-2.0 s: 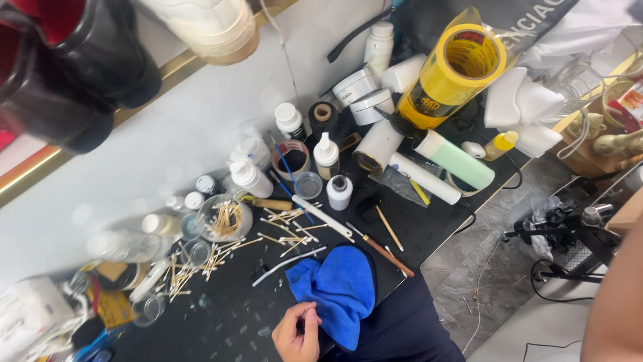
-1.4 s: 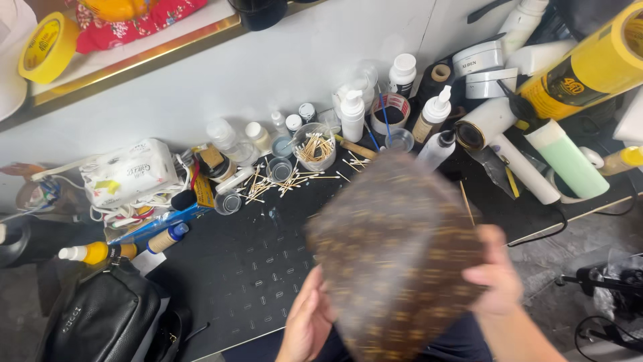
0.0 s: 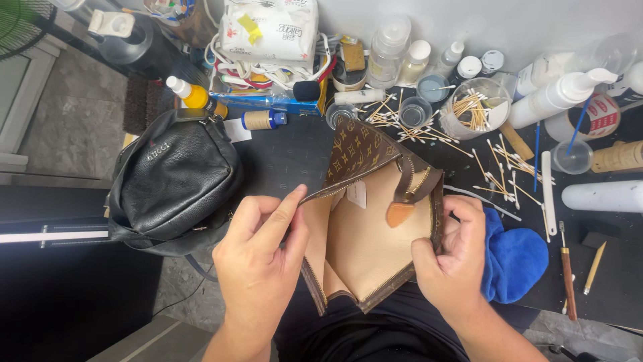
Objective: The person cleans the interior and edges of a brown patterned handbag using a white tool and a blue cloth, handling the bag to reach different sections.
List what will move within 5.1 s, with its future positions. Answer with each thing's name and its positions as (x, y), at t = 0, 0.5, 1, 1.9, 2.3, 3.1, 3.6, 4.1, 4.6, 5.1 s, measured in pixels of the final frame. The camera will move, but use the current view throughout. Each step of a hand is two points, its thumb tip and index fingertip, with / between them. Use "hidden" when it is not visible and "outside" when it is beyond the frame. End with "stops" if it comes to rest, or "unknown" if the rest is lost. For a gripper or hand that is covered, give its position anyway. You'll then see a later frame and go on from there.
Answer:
brown monogram pouch: (370, 216) (370, 221) (393, 228) (366, 191) (349, 181) (358, 193) (372, 198) (453, 196) (449, 207) (451, 210)
small white paper packet: (357, 194) (357, 194) (357, 194) hidden hidden hidden (383, 195) (314, 156) (273, 70) (270, 77)
left hand: (306, 213)/(306, 186) (308, 205)/(313, 181) (305, 211)/(298, 207) (352, 205)/(356, 198) (384, 175)/(390, 159) (377, 181)/(386, 172) (372, 200)/(381, 178) (311, 159)/(300, 131) (270, 75)/(257, 59) (264, 87)/(264, 68)
right hand: (420, 236)/(440, 200) (424, 225)/(447, 184) (464, 220)/(478, 198) (419, 203)/(413, 182) (399, 196)/(394, 174) (414, 219)/(411, 201) (428, 193)/(430, 177) (518, 187)/(535, 169) (515, 200)/(523, 183) (512, 199)/(521, 184)

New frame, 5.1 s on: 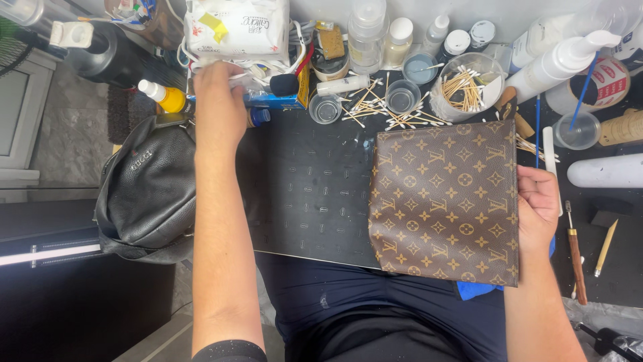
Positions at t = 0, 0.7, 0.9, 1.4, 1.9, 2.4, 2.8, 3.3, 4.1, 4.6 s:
brown monogram pouch: (445, 203) (445, 203) (446, 203) (450, 195) (447, 195) (444, 194) (445, 196) (439, 197) (441, 198) (416, 239)
small white paper packet: (241, 78) (232, 76) (226, 73) (311, 183) (439, 348) (227, 70) (228, 68) (236, 76) (241, 87) (241, 87)
left hand: (238, 88)/(234, 69) (222, 75)/(214, 72) (221, 77)/(214, 76) outside (364, 333)/(366, 325) (200, 79)/(195, 72) (205, 81)/(210, 60) (230, 87)/(223, 77) (368, 213)/(346, 182) (409, 307)/(381, 215)
right hand: (509, 189)/(519, 172) (508, 190)/(519, 172) (509, 189)/(520, 172) (514, 182)/(526, 165) (510, 183)/(522, 165) (506, 183)/(519, 166) (508, 183)/(519, 161) (500, 185)/(509, 155) (500, 190)/(509, 164) (421, 272)/(426, 214)

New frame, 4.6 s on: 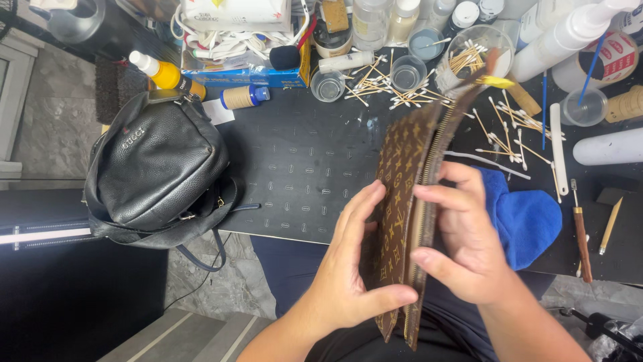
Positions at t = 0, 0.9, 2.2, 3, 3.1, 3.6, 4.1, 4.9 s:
brown monogram pouch: (412, 216) (374, 207) (383, 219) (368, 215) (370, 217) (372, 205) (379, 194) (357, 189)
left hand: (404, 285)/(375, 193) (284, 216)/(305, 193) (294, 242)/(312, 212) (328, 243)/(349, 203) (314, 251)/(338, 211) (314, 251)/(349, 222) (348, 255)/(350, 244) (360, 250)/(378, 229)
right hand: (417, 251)/(422, 190) (415, 261)/(411, 238) (426, 265)/(448, 233) (439, 230)/(437, 223) (449, 226)/(447, 220) (445, 217)/(446, 213) (443, 211)/(437, 203) (362, 215)/(358, 188)

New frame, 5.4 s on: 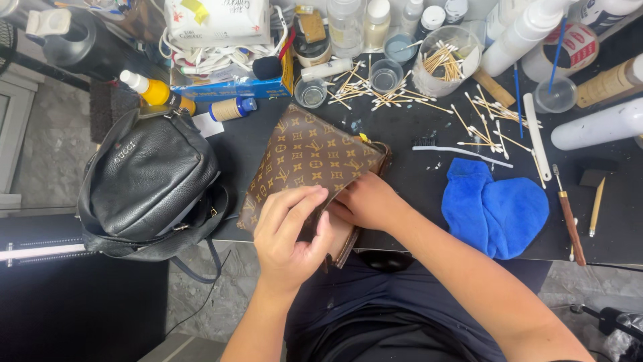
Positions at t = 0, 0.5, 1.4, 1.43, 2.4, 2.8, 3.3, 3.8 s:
brown monogram pouch: (313, 173) (312, 166) (307, 168) (306, 167) (304, 156) (303, 152) stops
white toothbrush: (461, 150) (459, 139) (429, 97) (421, 96) (424, 105) (416, 157) (371, 197) (357, 211)
left hand: (325, 212)/(324, 194) (313, 196)/(291, 186) (326, 203)/(311, 198) (327, 202)/(313, 198) (322, 186)/(312, 183) (340, 190)/(331, 189) (341, 191)/(333, 195) (328, 189)/(319, 194)
right hand: (334, 207)/(329, 191) (466, 151)/(474, 139) (440, 114)/(446, 103) (434, 110)/(440, 98) (434, 124)/(436, 113) (421, 177)/(423, 163) (367, 208)/(367, 202) (373, 213)/(374, 207)

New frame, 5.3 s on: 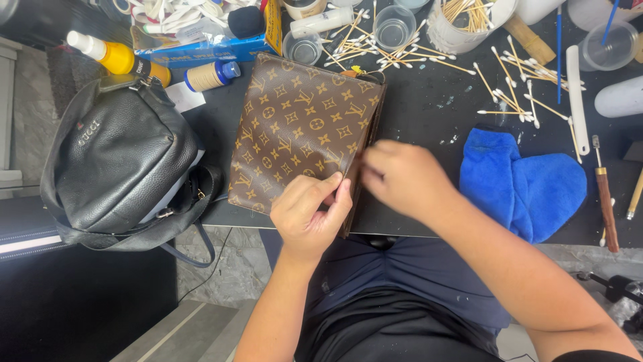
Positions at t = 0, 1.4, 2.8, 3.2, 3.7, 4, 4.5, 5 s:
brown monogram pouch: (304, 139) (305, 138) (298, 136) (310, 145) (305, 138) (306, 136) (337, 145) (341, 148)
white toothbrush: hidden (427, 34) (429, 145) hidden hidden hidden hidden hidden
left hand: (345, 180)/(338, 177) (335, 184)/(330, 151) (323, 177)/(325, 158) (324, 183)/(328, 168) (318, 169)/(318, 160) (337, 170)/(333, 165) (284, 171)/(263, 151) (256, 176)/(253, 153)
right hand: (364, 179)/(364, 170) (442, 49)/(441, 35) (479, 161)/(460, 144) (377, 144)/(375, 134) (372, 148)/(374, 147) (347, 182)/(348, 177) (363, 132)/(350, 125) (355, 148)/(340, 148)

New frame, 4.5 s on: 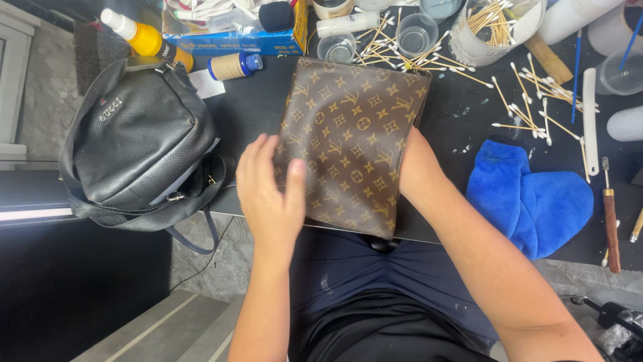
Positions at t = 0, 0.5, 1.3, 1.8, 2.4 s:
brown monogram pouch: (350, 144) (351, 148) (366, 146) (374, 151) (348, 154)
left hand: (298, 165)/(278, 144) (267, 169)/(263, 146) (292, 179)/(267, 158) (291, 184)/(283, 171) (369, 224)/(371, 207)
right hand: (374, 134)/(361, 126) (363, 149)/(347, 148) (353, 159)/(344, 153) (365, 161)/(356, 156) (355, 198)/(352, 191)

